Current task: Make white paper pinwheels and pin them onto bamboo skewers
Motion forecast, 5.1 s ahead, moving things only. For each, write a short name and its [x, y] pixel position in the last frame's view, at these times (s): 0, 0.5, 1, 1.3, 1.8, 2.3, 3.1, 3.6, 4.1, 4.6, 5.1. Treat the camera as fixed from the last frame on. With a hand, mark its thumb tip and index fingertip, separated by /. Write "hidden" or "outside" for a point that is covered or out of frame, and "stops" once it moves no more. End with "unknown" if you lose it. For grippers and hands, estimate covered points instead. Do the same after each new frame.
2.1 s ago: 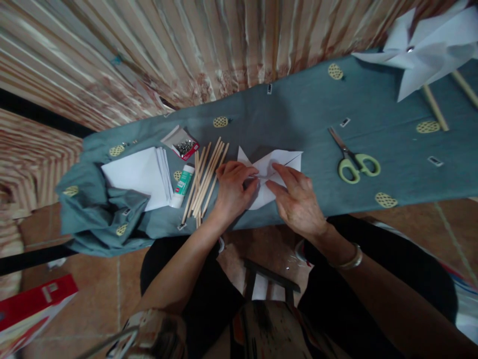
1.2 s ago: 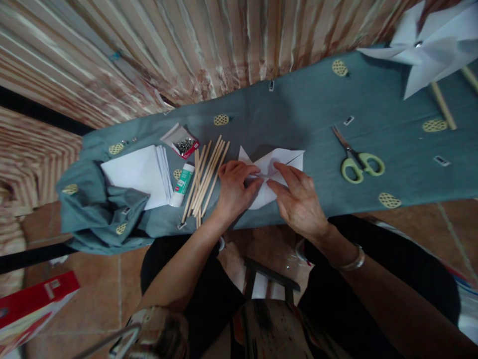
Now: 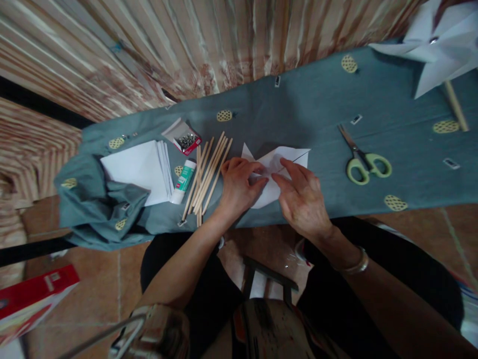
left hand: [265, 176]/[264, 173] [264, 177]/[263, 172] [264, 177]/[263, 172] [265, 176]/[263, 171] [267, 178]/[268, 173] [259, 181]/[265, 171] [278, 200]/[271, 186] [280, 202]/[272, 186] stops
right hand: [282, 191]/[267, 175] [281, 190]/[267, 181] [280, 190]/[267, 180] [281, 190]/[266, 178] [280, 188]/[267, 180] [282, 189]/[266, 181] [283, 189]/[268, 183] [285, 188]/[267, 181] [319, 170]/[311, 154] [304, 170]/[305, 165] [304, 166]/[306, 165]

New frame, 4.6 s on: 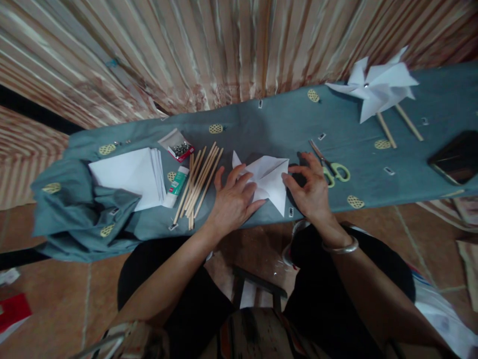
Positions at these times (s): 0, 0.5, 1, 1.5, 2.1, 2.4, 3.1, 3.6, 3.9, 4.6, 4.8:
right hand: [285, 176]/[286, 172] [284, 172]/[286, 172] [279, 175]/[281, 175] [269, 185]/[264, 183] [268, 187]/[262, 183] [266, 188]/[263, 184] [260, 178]/[264, 183] stops

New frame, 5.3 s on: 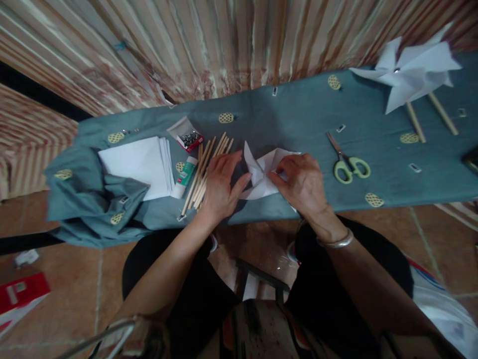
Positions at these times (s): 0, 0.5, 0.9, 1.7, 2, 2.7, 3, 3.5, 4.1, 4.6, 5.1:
left hand: [251, 176]/[246, 154] [274, 195]/[267, 183] [275, 194]/[268, 181] [278, 197]/[267, 184] [278, 196]/[269, 183] [279, 197]/[270, 182] [261, 180]/[252, 159] [262, 183]/[249, 153] [268, 177]/[255, 140] [268, 176]/[254, 138] [267, 179]/[261, 142]
right hand: [271, 172]/[275, 176] [271, 171]/[275, 176] [271, 172]/[276, 175] [273, 169]/[275, 171] [272, 171]/[273, 172] [271, 172]/[273, 167] stops

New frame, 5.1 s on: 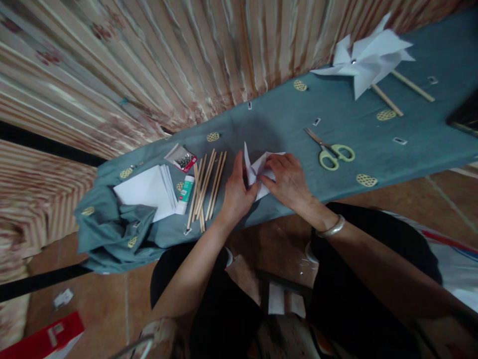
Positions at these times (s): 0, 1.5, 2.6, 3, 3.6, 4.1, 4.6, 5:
white paper pinwheel: [256, 176] [259, 174] [259, 175] [260, 177] [258, 174] [264, 178] stops
left hand: [258, 182]/[244, 150] [258, 179]/[244, 148] [259, 178]/[246, 155] [260, 179]/[247, 157] [258, 175]/[246, 156] [264, 180]/[255, 161] stops
right hand: [261, 173]/[263, 170] [262, 172]/[265, 167] [263, 172]/[265, 160] [261, 176]/[266, 162] [267, 174]/[274, 153] [273, 174]/[269, 166] [264, 185]/[264, 171] [263, 182]/[264, 170]

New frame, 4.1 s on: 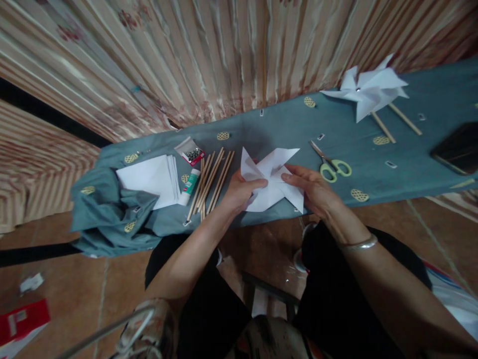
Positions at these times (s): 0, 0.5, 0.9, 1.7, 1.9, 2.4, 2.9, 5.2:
white paper pinwheel: [269, 179] [269, 182] [268, 181] [266, 179] [265, 180] [263, 178] [246, 173] [114, 150]
left hand: [269, 182]/[261, 163] [270, 185]/[260, 164] [269, 185]/[260, 163] [266, 181]/[263, 180] [264, 181]/[262, 179] [263, 179]/[258, 175] [245, 176]/[239, 172] [109, 152]/[116, 145]
right hand: [279, 176]/[275, 170] [269, 185]/[270, 174] [268, 183]/[269, 173] [266, 179]/[270, 171] [265, 179]/[269, 170] [262, 177]/[269, 168] [288, 162]/[286, 163] [188, 151]/[192, 158]

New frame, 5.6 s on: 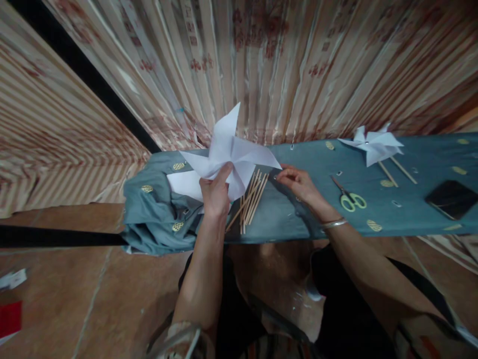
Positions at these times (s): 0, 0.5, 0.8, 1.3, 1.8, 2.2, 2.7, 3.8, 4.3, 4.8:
white paper pinwheel: [231, 162] [266, 167] [275, 169] [282, 175] [279, 176] [291, 185] [293, 186] [291, 187] [291, 189] [293, 191]
small metal thumbtack: [276, 177] [290, 201] hidden hidden hidden hidden [296, 187] [294, 190] [294, 192] [297, 194]
left hand: [233, 162]/[227, 159] [268, 168]/[258, 164] [278, 169]/[270, 169] [285, 176]/[278, 176] [279, 178]/[276, 181] [290, 186]/[289, 188] [294, 187]/[293, 187] [293, 190]/[292, 190] [292, 191]/[291, 193] [297, 195]/[294, 192]
right hand: [276, 179]/[275, 182] [290, 203]/[290, 202] [291, 199]/[288, 199] [292, 204]/[289, 211] [293, 216]/[289, 218] [307, 192]/[301, 191] [300, 191]/[298, 190] [297, 191]/[296, 191] [295, 193]/[293, 195] [297, 193]/[295, 196]

